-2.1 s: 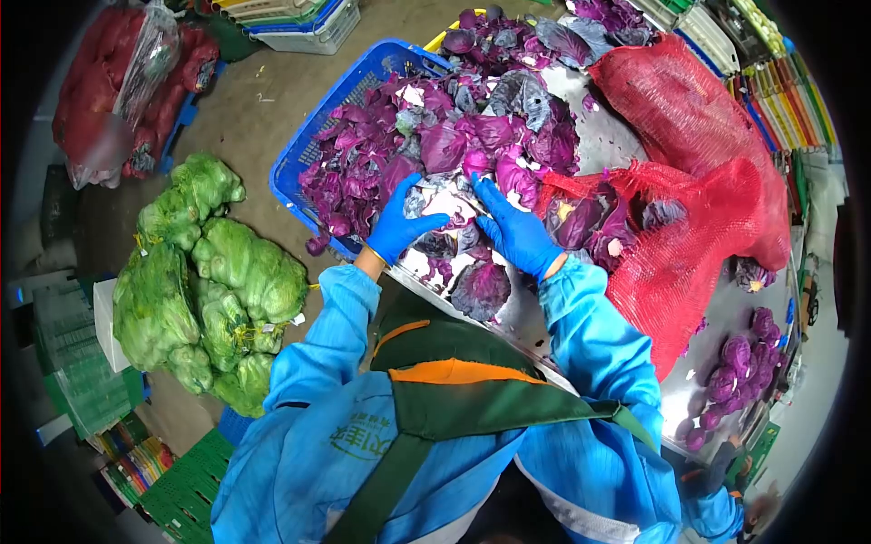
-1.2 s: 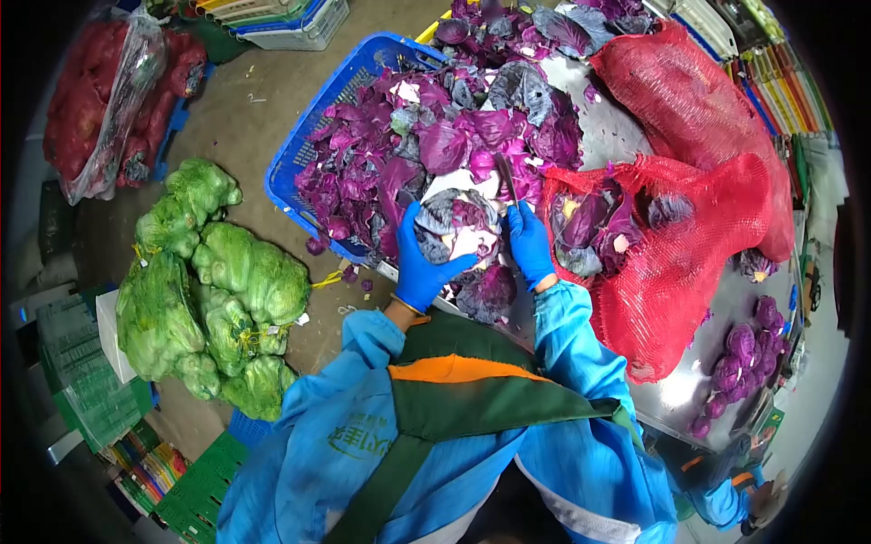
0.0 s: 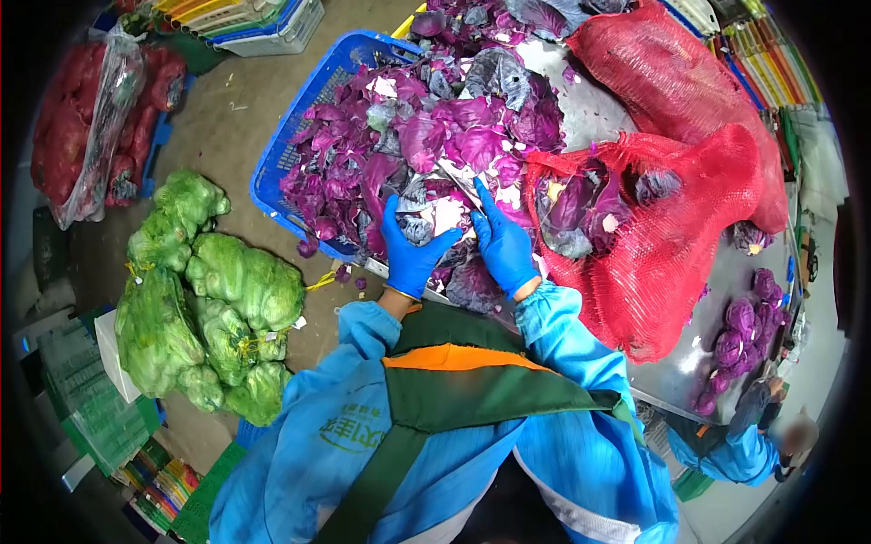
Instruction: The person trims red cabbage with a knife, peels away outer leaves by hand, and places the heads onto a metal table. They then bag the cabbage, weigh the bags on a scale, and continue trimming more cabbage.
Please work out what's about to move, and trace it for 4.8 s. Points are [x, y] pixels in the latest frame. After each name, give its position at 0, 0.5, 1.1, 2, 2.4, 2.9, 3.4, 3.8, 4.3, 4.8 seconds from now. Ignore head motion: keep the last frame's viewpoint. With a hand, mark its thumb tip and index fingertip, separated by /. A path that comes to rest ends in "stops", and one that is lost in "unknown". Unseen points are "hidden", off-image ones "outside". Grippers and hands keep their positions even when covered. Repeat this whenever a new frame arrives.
trimming knife: [465, 190] [517, 169] [475, 175] [509, 186] [497, 178] [486, 170] [493, 169] [502, 185] [505, 158] [475, 177]
red cabbage head: [435, 212] [448, 212] [439, 204] [444, 215] [441, 208] [456, 215] [457, 215] [451, 205] [462, 206] [461, 208]
left hand: [453, 234]/[395, 195] [444, 240]/[410, 177] [443, 231]/[396, 174] [451, 227]/[404, 177] [455, 230]/[413, 168] [465, 243]/[426, 173] [463, 245]/[430, 170] [466, 226]/[413, 170] [472, 233]/[432, 170] [470, 242]/[454, 168]
right hand: [472, 217]/[480, 181] [496, 192]/[498, 182] [471, 211]/[483, 168] [507, 210]/[518, 174] [474, 227]/[476, 182] [494, 199]/[494, 179] [493, 186]/[499, 172] [506, 214]/[520, 182] [501, 184]/[508, 166] [477, 210]/[484, 178]

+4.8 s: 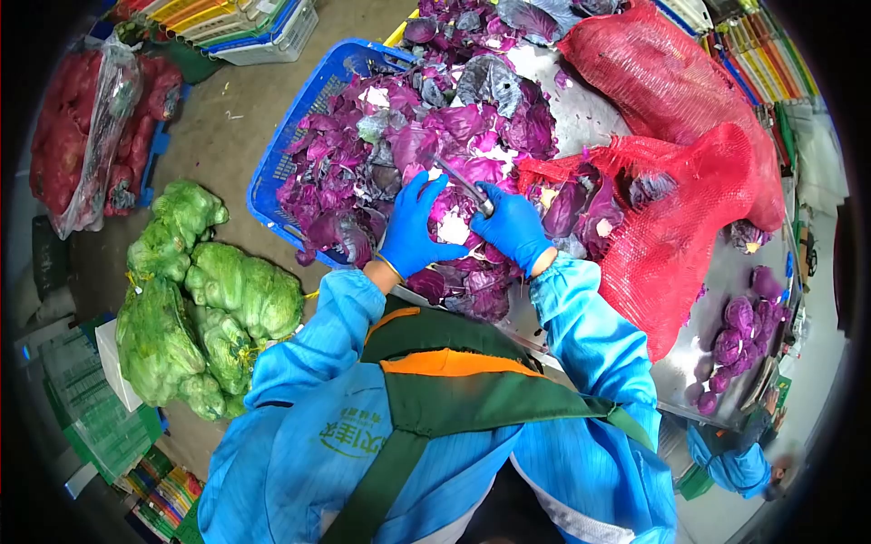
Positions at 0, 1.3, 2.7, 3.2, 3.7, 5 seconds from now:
trimming knife: [467, 186] [505, 166] [475, 205] [471, 185] [480, 183] [507, 156]
red cabbage head: [453, 218] [436, 238] [420, 215] [448, 231] [447, 233] [435, 226]
left hand: [463, 251]/[446, 178] [433, 272]/[424, 208] [437, 243]/[392, 187] [464, 271]/[422, 195] [454, 273]/[436, 195] [434, 267]/[407, 186]
right hand: [469, 219]/[476, 187] [493, 200]/[503, 198] [472, 247]/[468, 217] [464, 234]/[470, 192] [463, 219]/[468, 218] [490, 186]/[493, 174]

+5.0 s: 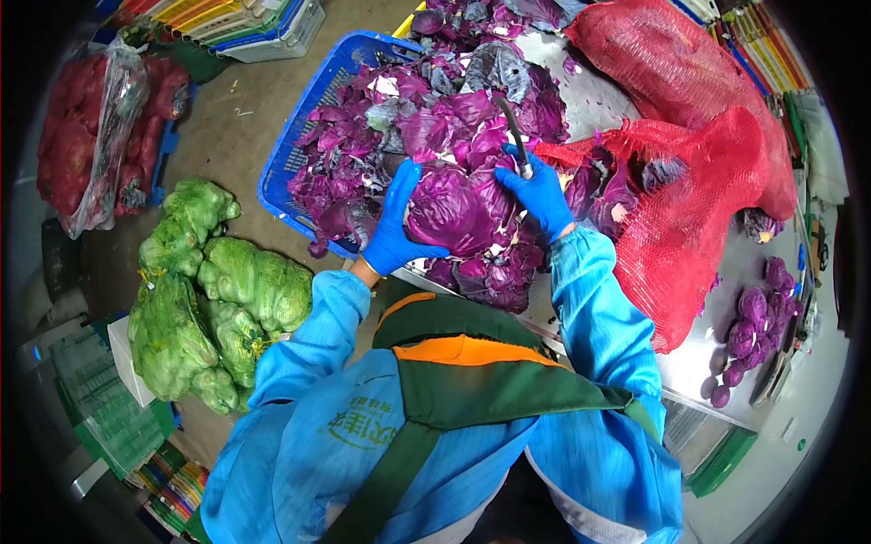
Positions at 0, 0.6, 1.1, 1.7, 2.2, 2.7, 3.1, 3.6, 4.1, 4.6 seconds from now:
trimming knife: [517, 140] [479, 172] [475, 167] [471, 163] [495, 159] [458, 177] [455, 165] [452, 169] [489, 158] [530, 197]
red cabbage head: [446, 211] [435, 209] [434, 206] [437, 208] [430, 210] [440, 207] [442, 208] [443, 207] [436, 194] [342, 195]
left hand: [446, 252]/[417, 170] [453, 255]/[396, 188] [454, 247]/[398, 182] [460, 245]/[403, 188] [442, 236]/[394, 197] [457, 244]/[425, 170] [458, 245]/[428, 172] [456, 245]/[430, 173] [469, 252]/[403, 182] [367, 228]/[349, 188]
right hand: [502, 170]/[504, 158] [466, 218]/[486, 165] [472, 209]/[476, 190] [464, 191]/[476, 188] [490, 200]/[487, 192] [463, 213]/[472, 176] [455, 213]/[470, 159] [473, 201]/[461, 166] [469, 205]/[486, 206] [513, 221]/[520, 208]

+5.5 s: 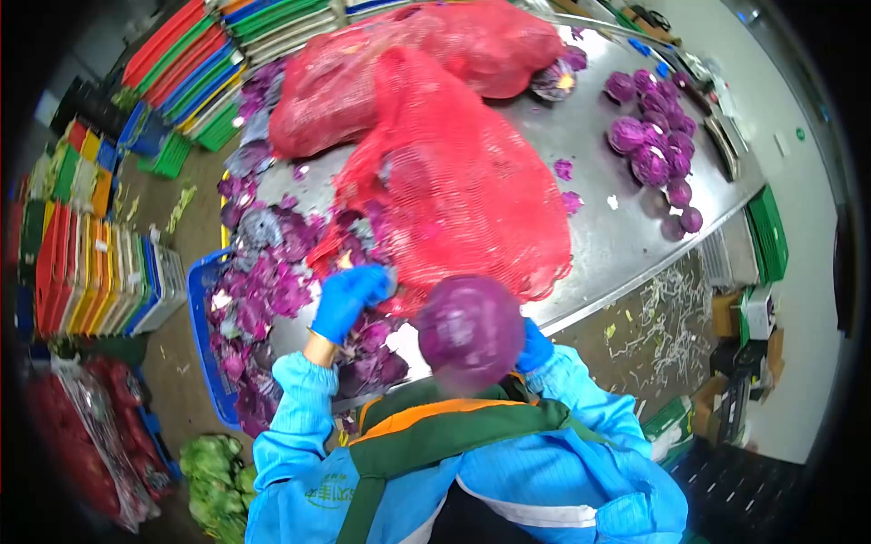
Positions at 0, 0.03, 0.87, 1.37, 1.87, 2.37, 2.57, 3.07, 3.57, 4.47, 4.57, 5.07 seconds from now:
trimming knife: hidden hidden [687, 130] [407, 172] [439, 147] [476, 121] [403, 262] [336, 346] [319, 344] [289, 319] [279, 338] [252, 332]
red cabbage head: [470, 330] [492, 320] [656, 153] hidden hidden hidden hidden hidden hidden hidden hidden hidden
red cabbage head: [400, 174] [400, 174] [366, 199] [361, 239] [316, 330] [372, 338] [370, 331] [299, 358] [291, 351] [279, 369] [277, 370] [278, 360]
open red mesh sack: [456, 197] [456, 197] [456, 197] [456, 197] [435, 193] [428, 188] stops
gray-green outer cabbage leaf: hidden hidden hidden [337, 239] [321, 367] [241, 361] stops
left hand: [367, 275]/[373, 275] [367, 258]/[370, 252] [367, 199]/[350, 179] [338, 250]/[326, 242] [262, 384]/[242, 367] [384, 351]/[323, 317] [383, 336]/[336, 317] [313, 363]/[267, 343] [314, 361]/[266, 335] [288, 382]/[246, 367] [283, 375]/[253, 376] [278, 360]/[258, 343]
right hand: [502, 335]/[485, 309] [521, 332]/[505, 306] [666, 132]/[666, 135] [403, 209]/[399, 197] [488, 113]/[491, 108] [465, 160]/[472, 171] [407, 281]/[407, 282] [345, 367]/[338, 350] [334, 358]/[333, 348] [286, 337]/[287, 326] [283, 354]/[282, 341] [273, 342]/[262, 330]

